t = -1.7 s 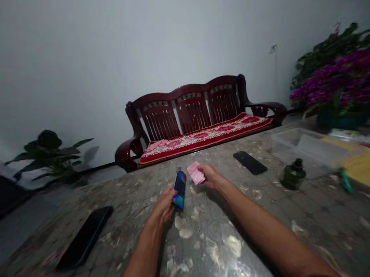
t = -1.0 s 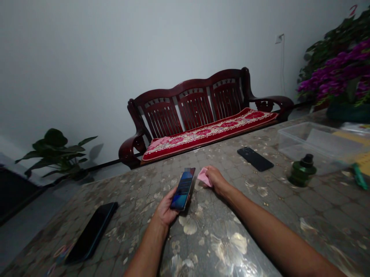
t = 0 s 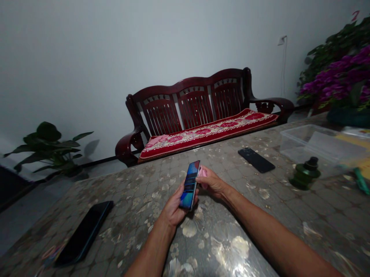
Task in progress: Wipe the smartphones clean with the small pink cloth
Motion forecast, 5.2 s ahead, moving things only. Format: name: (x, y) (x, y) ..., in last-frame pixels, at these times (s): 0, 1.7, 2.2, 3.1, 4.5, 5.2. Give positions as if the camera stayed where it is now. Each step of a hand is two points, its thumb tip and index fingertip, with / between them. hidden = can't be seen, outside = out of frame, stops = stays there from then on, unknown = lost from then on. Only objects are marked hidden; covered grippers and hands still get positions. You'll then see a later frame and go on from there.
small pink cloth: (203, 172) (206, 171) (206, 174) (199, 191) (194, 184) (195, 205)
black smartphone: (190, 185) hidden (197, 204) (200, 204) (199, 206) (198, 202)
right hand: (194, 180)/(194, 172) (201, 173)/(204, 169) (204, 174)/(204, 170) (203, 190)/(196, 193) (195, 185)/(192, 187) (200, 204)/(192, 207)

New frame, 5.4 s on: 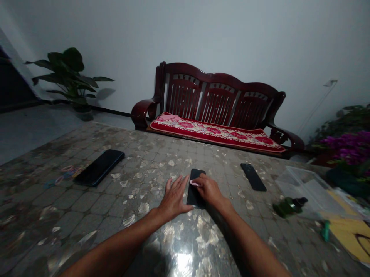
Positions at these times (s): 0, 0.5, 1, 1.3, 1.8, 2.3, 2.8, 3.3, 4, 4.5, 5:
small pink cloth: (194, 183) (203, 183) (205, 194) (203, 205) (204, 189) (198, 176) (202, 190) (197, 195) (205, 191) (200, 186) (206, 178)
black smartphone: (196, 189) (197, 188) (197, 187) (197, 188) (196, 186) (192, 180) (193, 181) (194, 182) (193, 183) (188, 180) (193, 183)
left hand: (191, 206)/(190, 176) (190, 206)/(191, 177) (189, 205)/(191, 179) (189, 204)/(192, 180) (188, 202)/(192, 179) (189, 200)/(189, 176) (187, 205)/(190, 177) (180, 192)/(199, 172) (183, 190)/(194, 174) (185, 189)/(183, 172) (192, 197)/(187, 179)
right hand: (198, 186)/(191, 185) (204, 187)/(198, 185) (206, 198)/(199, 196) (204, 205)/(198, 204) (200, 189)/(198, 189) (197, 177)/(194, 177) (202, 192)/(198, 192) (200, 198)/(196, 199) (206, 194)/(201, 193) (201, 188)/(197, 187) (206, 178)/(203, 180)

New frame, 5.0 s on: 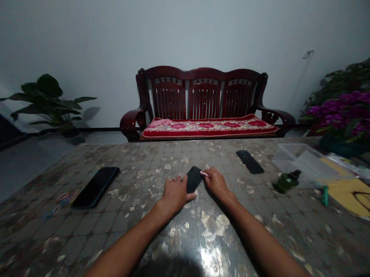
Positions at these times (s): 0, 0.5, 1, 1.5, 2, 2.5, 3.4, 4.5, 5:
small pink cloth: (204, 173) (206, 170) (202, 176) (200, 180) (199, 181) (200, 190) (199, 196) (202, 172) (203, 174)
black smartphone: (192, 182) (193, 190) (193, 190) (195, 187) (194, 180) stops
left hand: (193, 195)/(186, 179) (185, 212)/(191, 182) (187, 213)/(189, 181) (192, 209)/(190, 180) (191, 201)/(189, 177) stops
right hand: (204, 174)/(202, 176) (204, 172)/(201, 173) (203, 179)/(199, 179) (200, 181)/(196, 181) (202, 182)/(196, 182) (203, 193)/(199, 194) (201, 200)/(201, 201) (204, 173)/(201, 174) (204, 176)/(204, 177)

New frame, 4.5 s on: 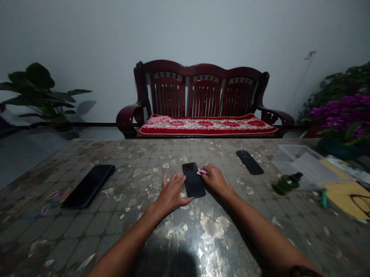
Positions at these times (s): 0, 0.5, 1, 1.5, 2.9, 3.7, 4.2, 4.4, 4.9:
small pink cloth: (202, 172) (200, 173) (190, 158) (180, 161) (219, 161) (233, 168) stops
black smartphone: (193, 180) (193, 180) (194, 180) (195, 180) (198, 178) (197, 181) (188, 182) (185, 181) (195, 157)
left hand: (189, 199)/(188, 178) (189, 200)/(188, 178) (189, 200)/(188, 178) (189, 199)/(188, 179) (181, 183)/(185, 177) (193, 194)/(194, 175) (183, 193)/(187, 173) (180, 192)/(185, 173) (175, 173)/(166, 155)
right hand: (203, 173)/(200, 174) (203, 176)/(202, 177) (196, 161)/(194, 161) (187, 162)/(184, 163) (219, 163)/(217, 164) (206, 184)/(192, 167) (196, 191)/(180, 169) (193, 190)/(178, 170) (197, 170)/(192, 151)

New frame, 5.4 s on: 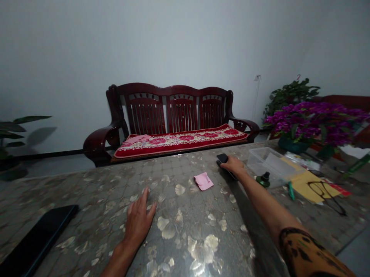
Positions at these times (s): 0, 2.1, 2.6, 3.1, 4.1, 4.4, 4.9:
small pink cloth: (203, 181) (195, 190) (200, 188) (211, 185) (233, 180) (234, 185) (220, 186)
black smartphone: (225, 162) (231, 169) stops
blue-backed smartphone: (38, 240) hidden (31, 240) (112, 207) (185, 195) (185, 195) (186, 202)
right hand: (221, 165)/(228, 160) (198, 186)/(198, 176) (200, 186)/(199, 176) (200, 185)/(201, 175) (206, 175)/(203, 174) (205, 177)/(202, 174) (204, 179)/(201, 178)

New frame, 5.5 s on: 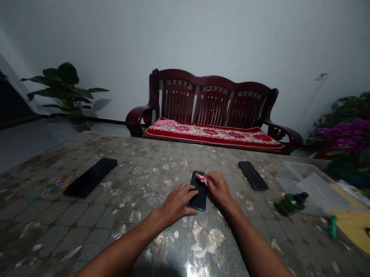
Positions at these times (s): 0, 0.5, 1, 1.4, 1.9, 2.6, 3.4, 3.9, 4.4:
small pink cloth: (202, 178) (206, 181) (204, 181) (202, 181) (205, 176) (200, 176) (194, 172) (196, 173) (201, 175)
left hand: (196, 213)/(200, 193) (194, 200)/(196, 195) (191, 198)/(195, 195) (191, 198)/(195, 196) (196, 211)/(196, 197) (194, 211)/(196, 199) (195, 211)/(195, 202) (195, 210)/(195, 202) (194, 208)/(196, 197)
right hand: (209, 180)/(203, 176) (211, 175)/(211, 172) unknown

